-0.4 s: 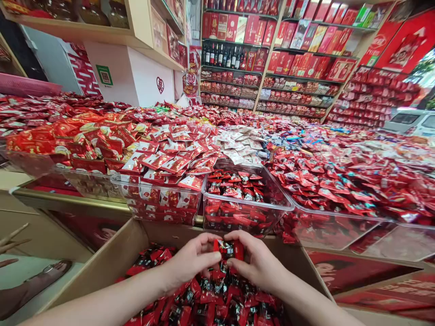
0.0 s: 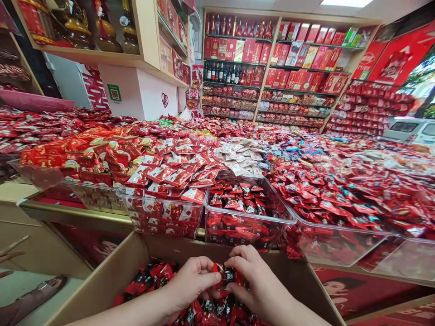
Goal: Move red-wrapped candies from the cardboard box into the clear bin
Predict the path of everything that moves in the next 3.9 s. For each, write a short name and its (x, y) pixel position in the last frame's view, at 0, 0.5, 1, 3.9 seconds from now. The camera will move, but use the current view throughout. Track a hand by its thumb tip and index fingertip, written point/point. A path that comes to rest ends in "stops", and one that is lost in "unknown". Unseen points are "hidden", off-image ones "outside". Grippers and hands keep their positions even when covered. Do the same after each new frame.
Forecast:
red and black wrapped candy: (226, 274) (225, 292) hidden hidden
right hand: (234, 288)/(225, 271) (234, 304)/(226, 293) (222, 315)/(211, 299) (221, 309)/(219, 301)

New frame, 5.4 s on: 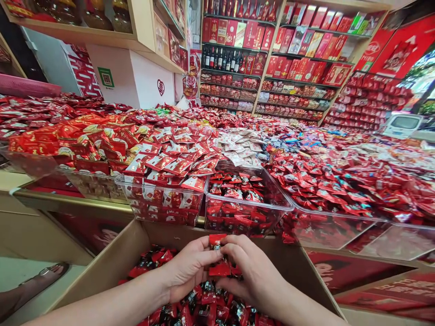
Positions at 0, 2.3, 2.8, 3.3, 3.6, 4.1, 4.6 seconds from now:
red and black wrapped candy: hidden hidden hidden hidden (222, 250) (219, 232) (253, 185)
left hand: (223, 250)/(227, 240) (207, 322)/(207, 306) (191, 324)/(203, 287) (210, 295)/(203, 290) (223, 237)/(219, 247) (213, 228)/(215, 227) (205, 229)/(216, 239)

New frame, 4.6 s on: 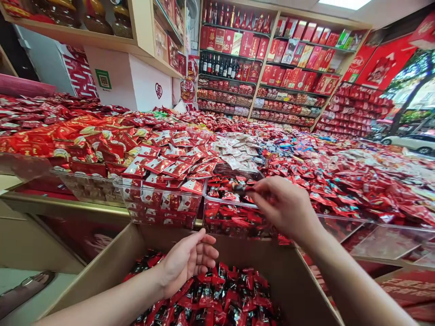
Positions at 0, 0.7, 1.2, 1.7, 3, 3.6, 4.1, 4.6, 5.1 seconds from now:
red and black wrapped candy: hidden hidden hidden hidden (230, 261) (230, 190) (220, 192) (211, 196) (210, 197)
red and black wrapped candy: hidden hidden hidden hidden (203, 298) (204, 302) (198, 303) stops
left hand: (203, 232)/(214, 242) (207, 241)/(213, 248) outside outside (222, 268)/(228, 282) (223, 272)/(231, 284) (221, 279)/(226, 285) (221, 289)/(226, 289) (219, 294)/(225, 290)
right hand: (253, 197)/(253, 198) (236, 202)/(238, 198) (230, 257)/(238, 257) (228, 322)/(228, 311) (241, 261)/(231, 248) (239, 192)/(233, 191) (225, 197)/(225, 201) (218, 201)/(215, 204) (212, 207)/(214, 209)

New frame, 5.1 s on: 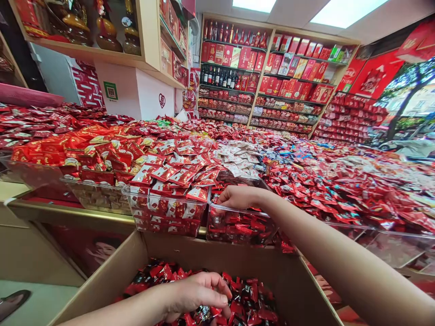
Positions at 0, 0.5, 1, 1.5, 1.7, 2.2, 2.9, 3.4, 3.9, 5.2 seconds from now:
red and black wrapped candy: (215, 205) (217, 205) (219, 217) (219, 217) (219, 217) (219, 217) (219, 217) (219, 217) hidden hidden
red and black wrapped candy: (203, 313) (206, 312) (226, 285) (231, 291) (262, 208) (239, 204) (236, 213) (235, 221) hidden hidden
left hand: (226, 304)/(232, 300) (217, 314)/(231, 297) (228, 267)/(229, 253) (222, 254)/(234, 254) (218, 250)/(233, 263) (219, 255)/(229, 270) (222, 263)/(229, 276) (219, 319)/(223, 313) outside (224, 270)/(223, 259)
right hand: (218, 214)/(220, 217) (222, 214)/(220, 217) (242, 252)/(243, 253) (239, 289)/(242, 281) (269, 211)/(266, 204) (246, 210)/(245, 211) (242, 216)/(238, 218) (246, 201)/(244, 204) outside/(211, 296) (224, 282)/(225, 272)

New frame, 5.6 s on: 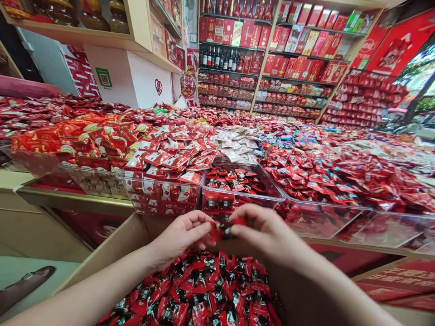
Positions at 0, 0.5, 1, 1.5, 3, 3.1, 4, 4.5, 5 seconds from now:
red and black wrapped candy: (226, 228) (244, 189) (241, 197) (240, 205) hidden hidden hidden hidden hidden
left hand: (213, 227)/(213, 227) (211, 234)/(210, 234) (212, 241)/(212, 241) (211, 244)/(213, 243) (211, 248)/(213, 247) (211, 248)/(213, 248) outside/(200, 306) (206, 295)/(216, 279) (213, 293)/(221, 281)
right hand: (236, 227)/(235, 223) (247, 191)/(243, 193) (244, 197)/(240, 200) (249, 183)/(246, 185) (240, 204)/(238, 198) (240, 205)/(237, 198) outside outside outside/(220, 292)

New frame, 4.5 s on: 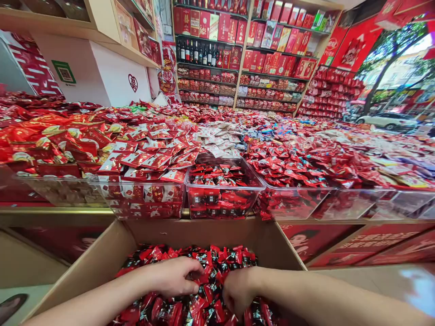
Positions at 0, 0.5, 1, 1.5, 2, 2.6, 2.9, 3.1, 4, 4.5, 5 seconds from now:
red and black wrapped candy: hidden (211, 280) (211, 256) (212, 246) (214, 253) (236, 189) (208, 239) (211, 249) (229, 177) (226, 188) (225, 193)
left hand: (198, 292)/(208, 275) (205, 289)/(213, 277) (208, 268)/(214, 262) (209, 252)/(211, 244) (205, 248)/(213, 253) (209, 253)/(212, 241) (208, 250)/(216, 245) (210, 257)/(213, 269) (209, 266)/(211, 273) (207, 268)/(209, 272) (207, 270)/(208, 274)
right hand: (241, 320)/(240, 316) (235, 320)/(214, 287) (212, 252)/(211, 246) (219, 242)/(215, 228) (218, 265)/(210, 249) (242, 193)/(239, 190) (221, 235)/(223, 237) (214, 262)/(210, 243) (228, 184)/(231, 182) (232, 189)/(229, 191) (227, 192)/(227, 193)

